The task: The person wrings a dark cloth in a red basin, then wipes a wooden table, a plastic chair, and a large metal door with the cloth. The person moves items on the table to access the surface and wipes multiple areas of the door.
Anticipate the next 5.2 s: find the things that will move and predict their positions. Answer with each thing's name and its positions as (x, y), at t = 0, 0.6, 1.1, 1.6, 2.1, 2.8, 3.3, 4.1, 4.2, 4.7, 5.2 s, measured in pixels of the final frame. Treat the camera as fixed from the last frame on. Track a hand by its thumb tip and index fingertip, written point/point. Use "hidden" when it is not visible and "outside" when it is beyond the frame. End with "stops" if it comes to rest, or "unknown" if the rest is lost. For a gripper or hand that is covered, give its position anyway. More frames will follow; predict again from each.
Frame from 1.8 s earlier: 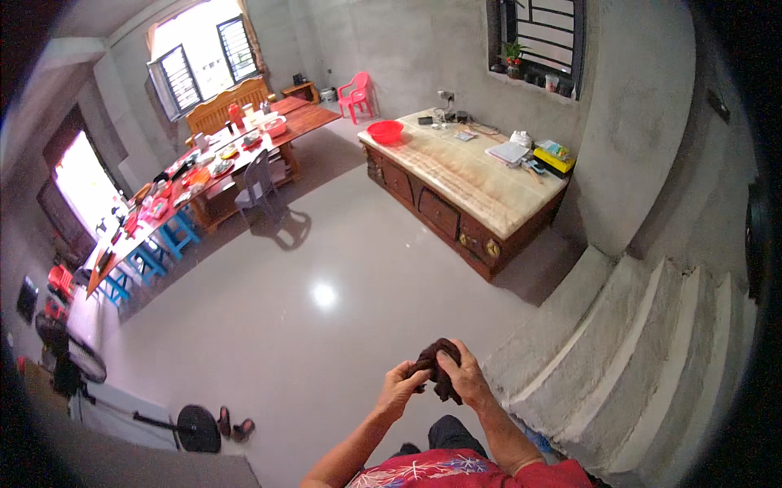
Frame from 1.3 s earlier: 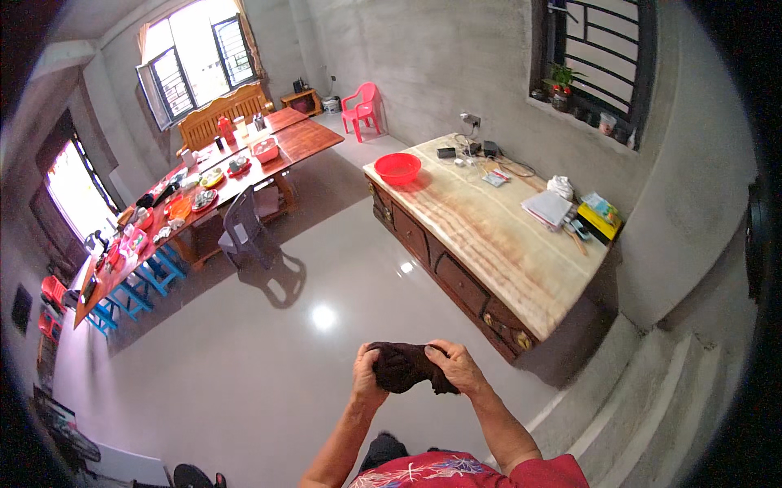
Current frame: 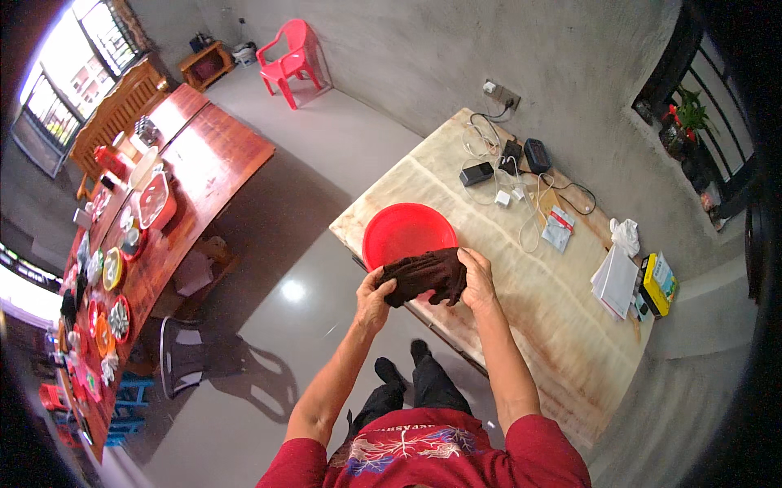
dark brown cloth: (423, 277) (401, 256) (393, 247) (394, 248) (391, 254) (392, 257) (387, 258) (398, 254) (390, 254) (393, 248) (396, 262)
left hand: (395, 282)/(393, 266) (393, 271)/(378, 264) (372, 241)/(396, 254) (392, 243)/(397, 240) (369, 251)/(379, 260) (392, 248)/(400, 251) (373, 250)/(394, 256) (378, 250)/(385, 253) (379, 258)/(387, 262) (387, 242)/(400, 245) (364, 256)/(378, 268)
right hand: (461, 249)/(452, 250) (421, 252)/(423, 235) (398, 254)/(396, 249) (375, 248)/(386, 252) (401, 256)/(403, 243) (388, 235)/(396, 242) (382, 259)/(386, 258) (411, 249)/(417, 237) (401, 258)/(403, 246) (374, 254)/(381, 251) (412, 246)/(419, 236)

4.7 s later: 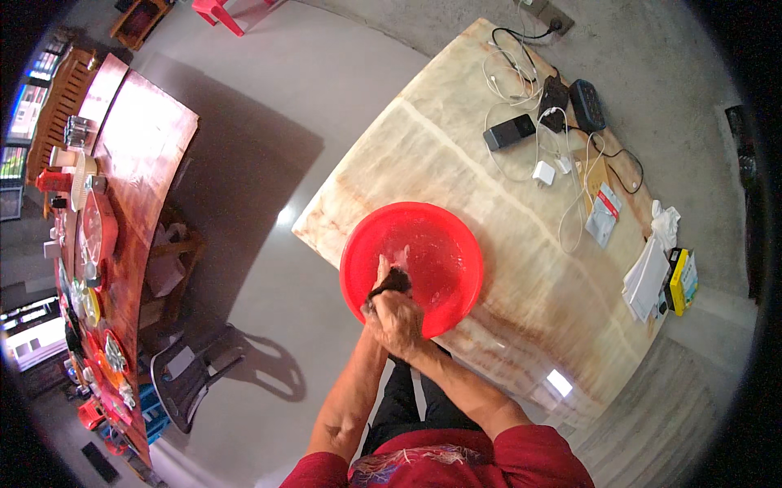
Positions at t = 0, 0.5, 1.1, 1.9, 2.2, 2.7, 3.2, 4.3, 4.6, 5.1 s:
dark brown cloth: (392, 284) (397, 276) (393, 281) (378, 284) (386, 290) (404, 271) (410, 278) (424, 297) (422, 297) (420, 278)
left hand: (383, 265)/(402, 263) (352, 278)/(373, 274) (382, 273)/(393, 263) (355, 277)/(380, 270) (382, 281)/(389, 264) (368, 278)/(381, 270) (382, 268)/(413, 264) (444, 302)/(439, 273) (445, 313)/(439, 289) (429, 282)/(410, 274)
right hand: (366, 310)/(376, 305) (418, 250)/(427, 234) (361, 309)/(369, 306) (379, 291)/(379, 282) (358, 318)/(369, 308) (431, 256)/(433, 237) (411, 319)/(407, 314) (419, 277)/(419, 275) (412, 267)/(401, 265) (411, 251)/(404, 258)

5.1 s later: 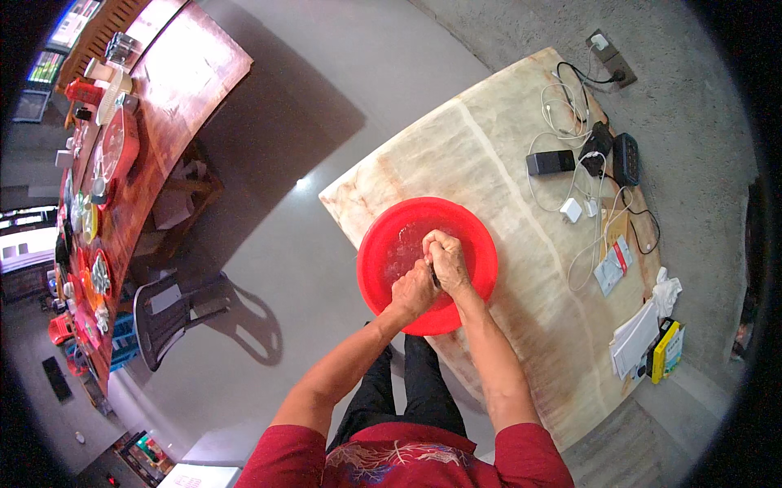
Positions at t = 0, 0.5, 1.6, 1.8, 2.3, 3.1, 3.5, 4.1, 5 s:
dark brown cloth: (434, 276) (436, 284) (449, 296) (448, 288) (457, 281) (489, 330) (412, 284) (185, 444) (136, 429)
left hand: (441, 282)/(424, 270) (441, 296)/(432, 282) (470, 308)/(466, 299) (462, 295)/(455, 292) (457, 289)/(450, 283) (518, 278)/(500, 258) (420, 311)/(385, 277) (175, 435)/(175, 425) (129, 429)/(131, 420)
right hand: (433, 247)/(425, 252) (446, 254)/(442, 246) (443, 276)/(436, 282) (443, 268)/(438, 274) (458, 257)/(453, 258) (470, 312)/(479, 283) (403, 260)/(388, 268) (177, 439)/(168, 438) (126, 423)/(130, 422)

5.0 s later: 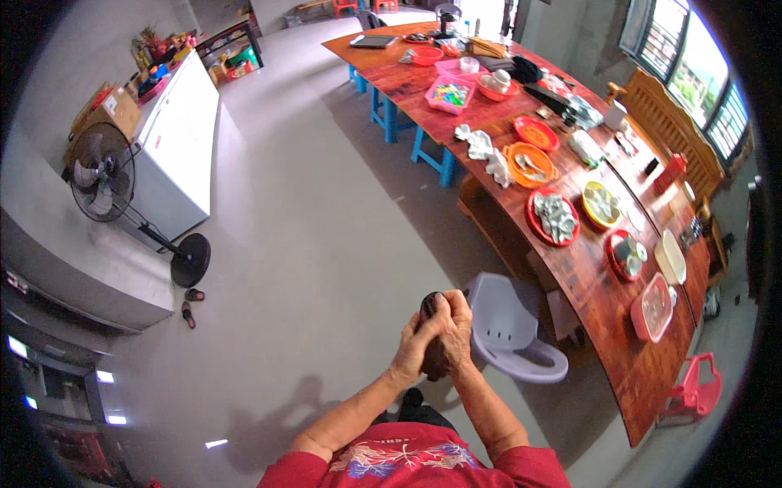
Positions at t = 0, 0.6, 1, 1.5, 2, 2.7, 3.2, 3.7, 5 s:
dark brown cloth: (433, 332) (377, 173) (375, 100) (343, 69) (357, 58) (338, 39) (370, 55) (383, 63) (377, 64)
left hand: (438, 318)/(442, 312) (372, 153)/(376, 154) (370, 96)/(376, 100) (338, 67)/(345, 70) (355, 58)/(359, 61) (339, 35)/(340, 36) (339, 51)/(339, 55) (354, 69)/(351, 69) (378, 54)/(376, 55)
right hand: (440, 296)/(438, 302) (380, 167)/(384, 164) (378, 89)/(381, 88) (352, 57)/(349, 59) (361, 49)/(360, 50) (342, 38)/(342, 39) (371, 53)/(372, 54) (380, 66)/(384, 61) (372, 66)/(374, 63)

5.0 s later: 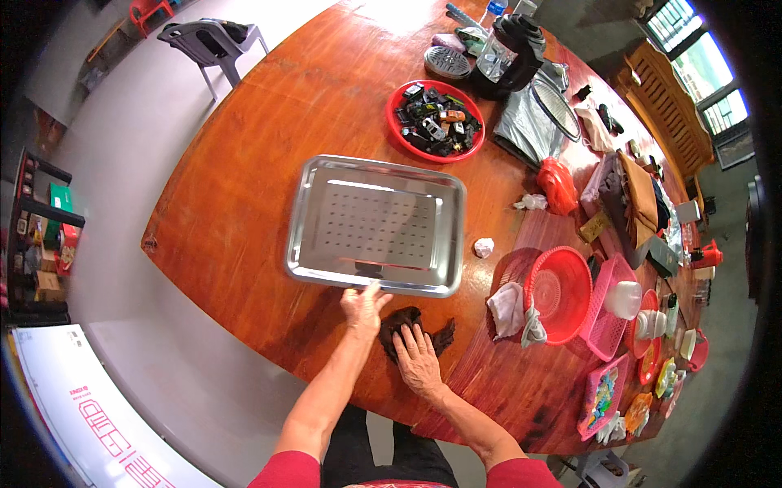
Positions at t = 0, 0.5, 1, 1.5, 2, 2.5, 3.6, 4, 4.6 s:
dark brown cloth: (408, 332) (370, 334) (286, 241) (326, 339) (313, 310) (286, 195) (175, 220) (179, 199) (203, 216)
perforated steel tray: (376, 226) (424, 223) stops
left hand: (378, 280)/(370, 279) (389, 282)/(377, 272) (272, 309)/(240, 302) (276, 309)/(240, 304) (280, 312)/(239, 303) (291, 318)/(247, 308) (210, 323)/(223, 328) (169, 314)/(177, 316) (140, 261)/(146, 263)
right hand: (404, 356)/(398, 336) (369, 357)/(361, 336) (292, 263)/(281, 241) (332, 372)/(313, 358) (316, 330)/(303, 310) (271, 207)/(274, 181) (175, 232)/(163, 225) (178, 210)/(172, 201) (200, 223)/(199, 208)

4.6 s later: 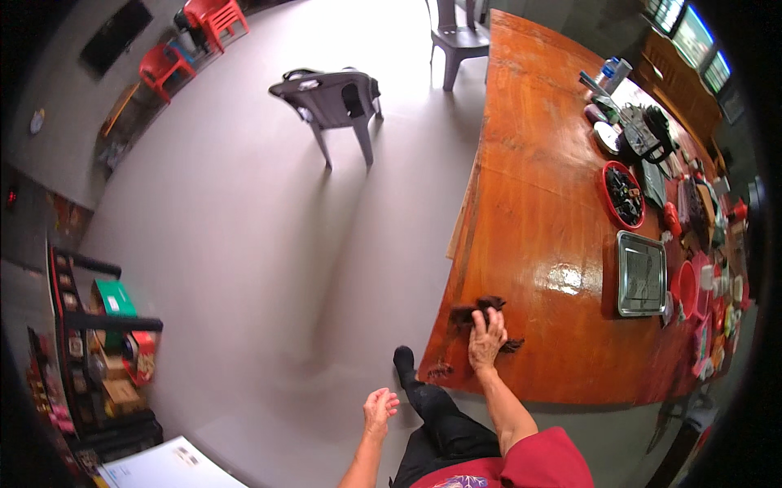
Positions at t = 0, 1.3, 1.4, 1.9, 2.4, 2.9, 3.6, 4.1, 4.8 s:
dark brown cloth: (484, 320) (496, 236) (527, 243) (532, 216) (528, 183) (511, 144) (468, 34) outside outside
left hand: (387, 391)/(387, 389) (379, 279)/(379, 282) (389, 263)/(387, 267) (407, 222)/(404, 228) (401, 130)/(401, 138) (425, 82)/(425, 91) (413, 28)/(413, 35) outside outside
right hand: (476, 328)/(477, 313) (478, 246)/(490, 230) (510, 247)/(525, 237) (512, 211)/(529, 205) (525, 178)/(534, 181) (504, 138)/(514, 141) (469, 28)/(474, 32) outside outside/(462, 0)

